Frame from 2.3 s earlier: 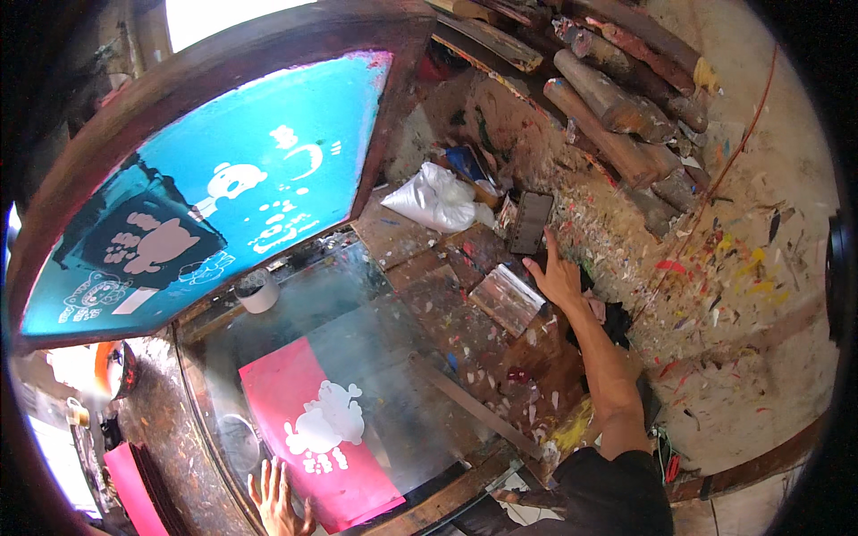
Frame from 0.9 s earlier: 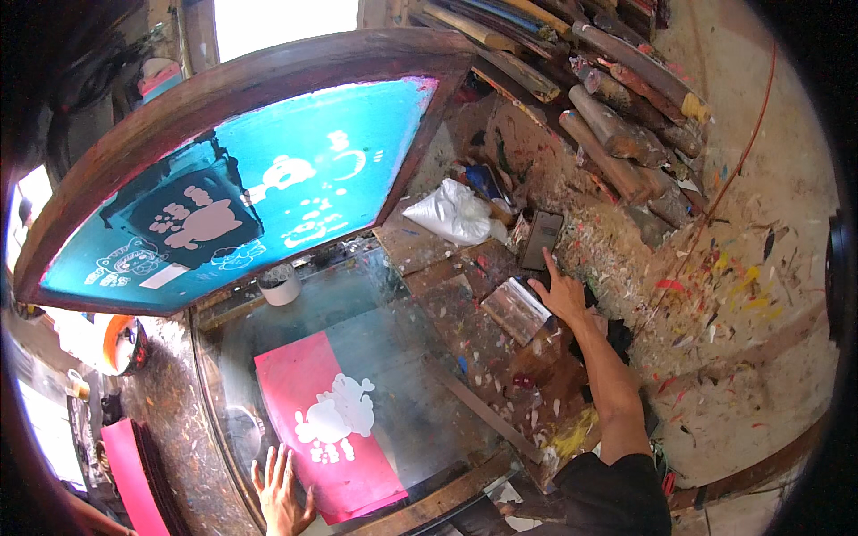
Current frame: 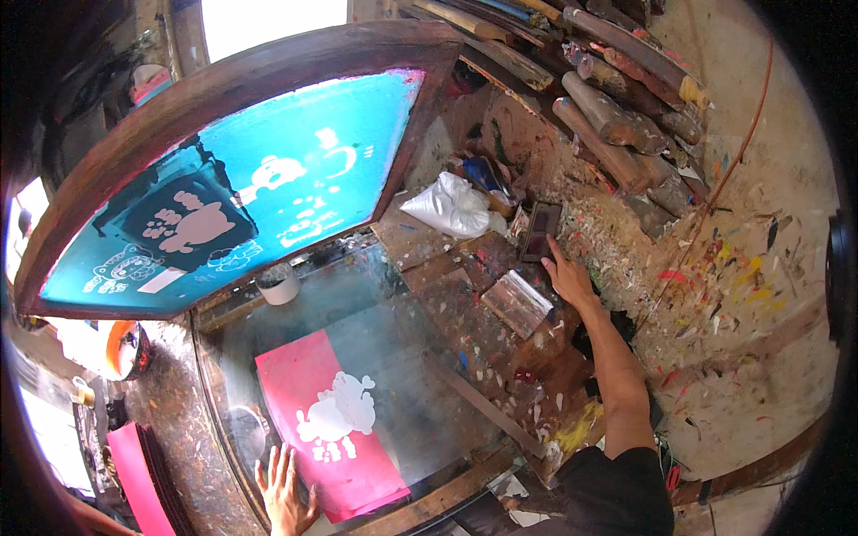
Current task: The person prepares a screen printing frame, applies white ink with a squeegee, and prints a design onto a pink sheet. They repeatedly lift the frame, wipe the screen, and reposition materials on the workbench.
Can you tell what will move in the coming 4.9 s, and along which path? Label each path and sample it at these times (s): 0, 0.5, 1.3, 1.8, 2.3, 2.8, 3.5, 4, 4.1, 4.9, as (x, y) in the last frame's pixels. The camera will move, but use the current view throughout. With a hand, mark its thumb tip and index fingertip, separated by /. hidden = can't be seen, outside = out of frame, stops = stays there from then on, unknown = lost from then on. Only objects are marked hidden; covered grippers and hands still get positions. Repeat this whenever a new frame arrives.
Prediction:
left hand: (313, 492)/(289, 452) (312, 492)/(288, 453) (312, 491)/(288, 453) (312, 492)/(288, 453) (312, 490)/(288, 452) (312, 490)/(288, 452) (305, 477)/(285, 444) (306, 468)/(285, 436) (304, 467)/(282, 435) (308, 480)/(286, 445)

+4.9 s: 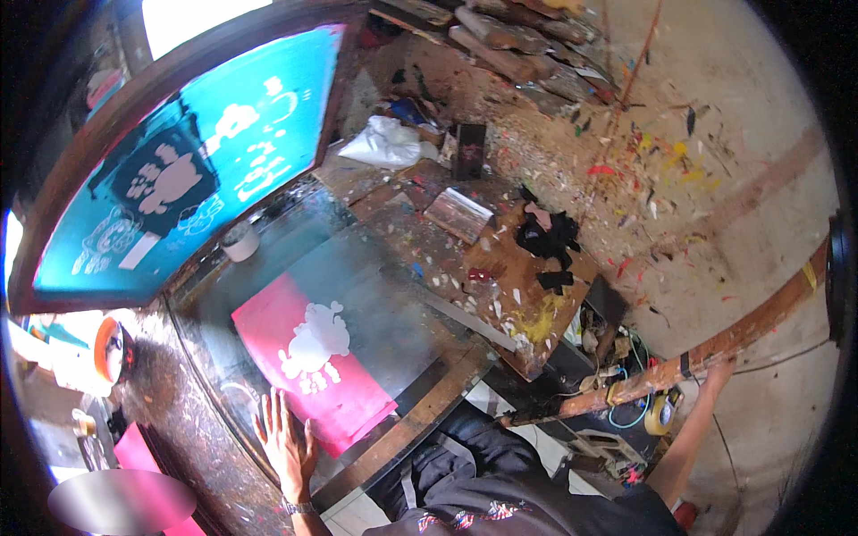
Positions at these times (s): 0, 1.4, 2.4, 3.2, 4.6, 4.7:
steel ruler: (463, 318) (463, 318) (459, 286) (464, 300) (224, 447) (237, 478)
left hand: (304, 424)/(276, 394) (309, 426)/(278, 396) (312, 424)/(281, 394) (278, 431)/(250, 411) outside/(248, 493) outside/(248, 503)
right hand: (722, 343)/(725, 341) (542, 317)/(535, 307) (489, 316)/(499, 308) (493, 336)/(498, 320) (320, 495)/(300, 448) (323, 498)/(303, 451)

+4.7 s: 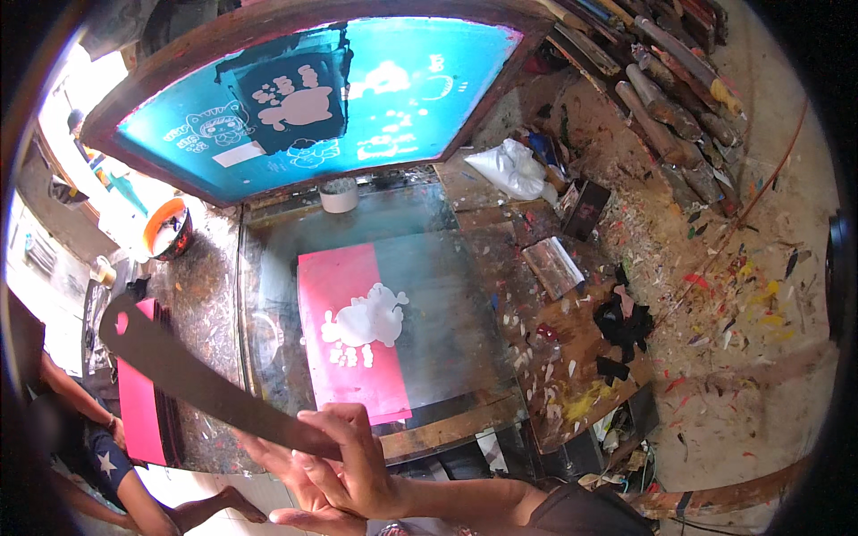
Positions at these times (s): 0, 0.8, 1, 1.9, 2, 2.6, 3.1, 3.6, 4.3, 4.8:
steel ruler: (225, 398) (270, 412) (354, 387) (514, 327) (518, 322) (547, 363) (479, 396) (482, 356) (496, 320) (468, 333)
left hand: (251, 535)/(221, 424) (239, 444)/(217, 389) (293, 383)/(279, 363) (326, 398)/(314, 358) stops
right hand: (295, 460)/(304, 411) (321, 469)/(323, 431) (406, 434)/(401, 426) (539, 365)/(537, 365) (529, 361)/(529, 359) (559, 332)/(559, 316) (481, 392)/(455, 391) (484, 405)/(479, 397) (525, 326)/(527, 322) (483, 320)/(506, 320)

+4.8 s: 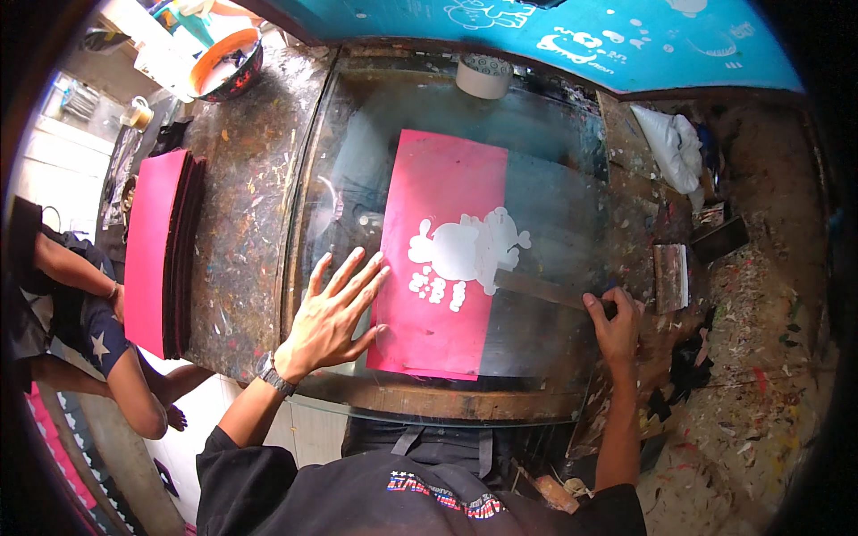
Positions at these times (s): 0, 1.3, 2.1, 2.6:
steel ruler: (556, 293) (467, 270) (461, 280) (461, 284)
left hand: (380, 325)/(383, 268) (360, 289)/(376, 251) (359, 292)/(385, 260) (359, 295)/(385, 264)
right hand: (586, 296)/(604, 305) (513, 272)/(537, 278) (505, 282)/(530, 280) (506, 282)/(532, 281)

